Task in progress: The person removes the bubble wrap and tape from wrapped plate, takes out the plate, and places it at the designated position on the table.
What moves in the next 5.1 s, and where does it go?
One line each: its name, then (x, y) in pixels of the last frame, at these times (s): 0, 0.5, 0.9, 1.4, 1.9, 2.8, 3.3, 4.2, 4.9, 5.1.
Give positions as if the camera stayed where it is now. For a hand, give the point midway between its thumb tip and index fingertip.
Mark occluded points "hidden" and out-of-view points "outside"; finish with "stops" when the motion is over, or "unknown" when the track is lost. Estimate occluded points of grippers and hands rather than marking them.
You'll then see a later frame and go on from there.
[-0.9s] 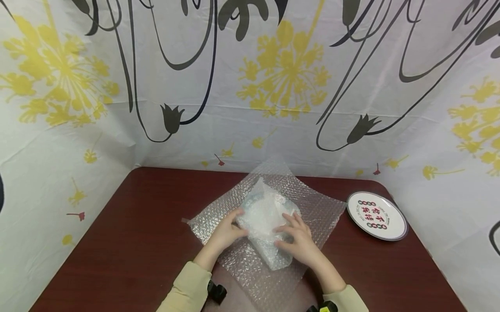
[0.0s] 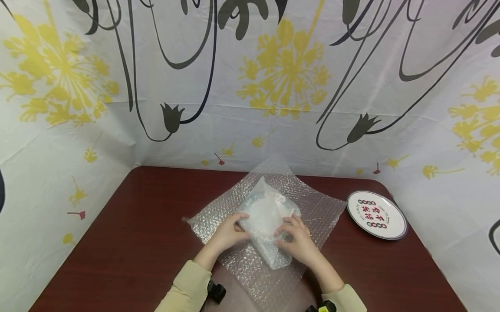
left hand: (255, 225) (256, 227) (257, 228) (256, 227) (255, 226) (250, 222) (246, 221) (238, 218) (229, 216) (226, 216)
right hand: (281, 241) (283, 242) (282, 240) (280, 234) (281, 231) (281, 229) (284, 230) (290, 232) (289, 229) (289, 227)

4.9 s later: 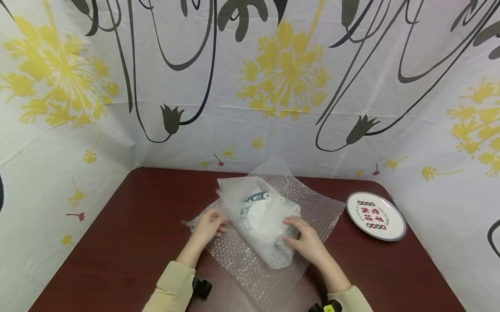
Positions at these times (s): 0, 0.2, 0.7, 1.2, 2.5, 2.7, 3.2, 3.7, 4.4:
left hand: (228, 217) (226, 217) (222, 215) (219, 215) (213, 216) (212, 213) stops
right hand: (288, 231) (289, 228) (293, 222) (294, 221) (298, 226) (301, 225) (313, 223) (324, 223) (334, 221)

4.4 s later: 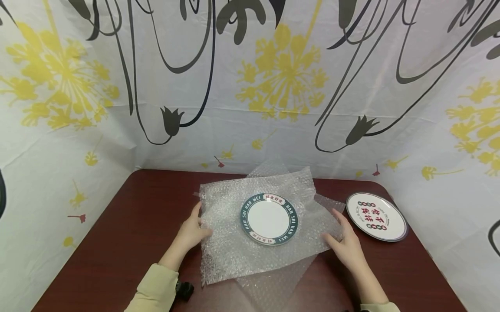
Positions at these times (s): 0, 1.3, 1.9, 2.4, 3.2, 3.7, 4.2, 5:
left hand: (210, 216) (213, 218) (220, 224) (221, 228) (227, 229) stops
right hand: (333, 222) (330, 236) (329, 238) (329, 239) (328, 240) (320, 232) (314, 223) (304, 223)

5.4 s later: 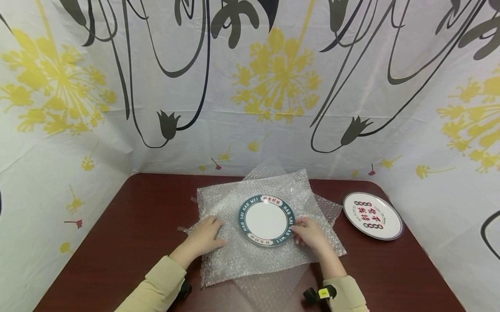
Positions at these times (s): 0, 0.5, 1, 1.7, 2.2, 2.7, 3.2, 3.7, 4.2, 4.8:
white plate with teal lettered rim: (266, 220) (266, 221) (267, 221) (269, 220) (275, 215) (286, 209) (303, 205) (317, 201) (329, 201) (345, 200)
right hand: (298, 226) (296, 226) (296, 226) (299, 225) (305, 223) (316, 219) (333, 216) (346, 217) (356, 219) (369, 219)

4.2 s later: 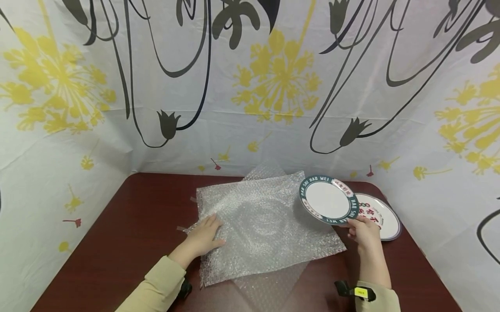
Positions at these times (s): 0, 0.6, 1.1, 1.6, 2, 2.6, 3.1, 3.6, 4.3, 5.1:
white plate with teal lettered rim: (328, 201) (343, 201) (355, 202) (363, 206) (369, 209) (373, 214) (373, 216) (372, 215) (371, 216) hidden
right hand: (354, 219) (367, 220) (376, 223) (380, 227) (383, 231) (385, 235) stops

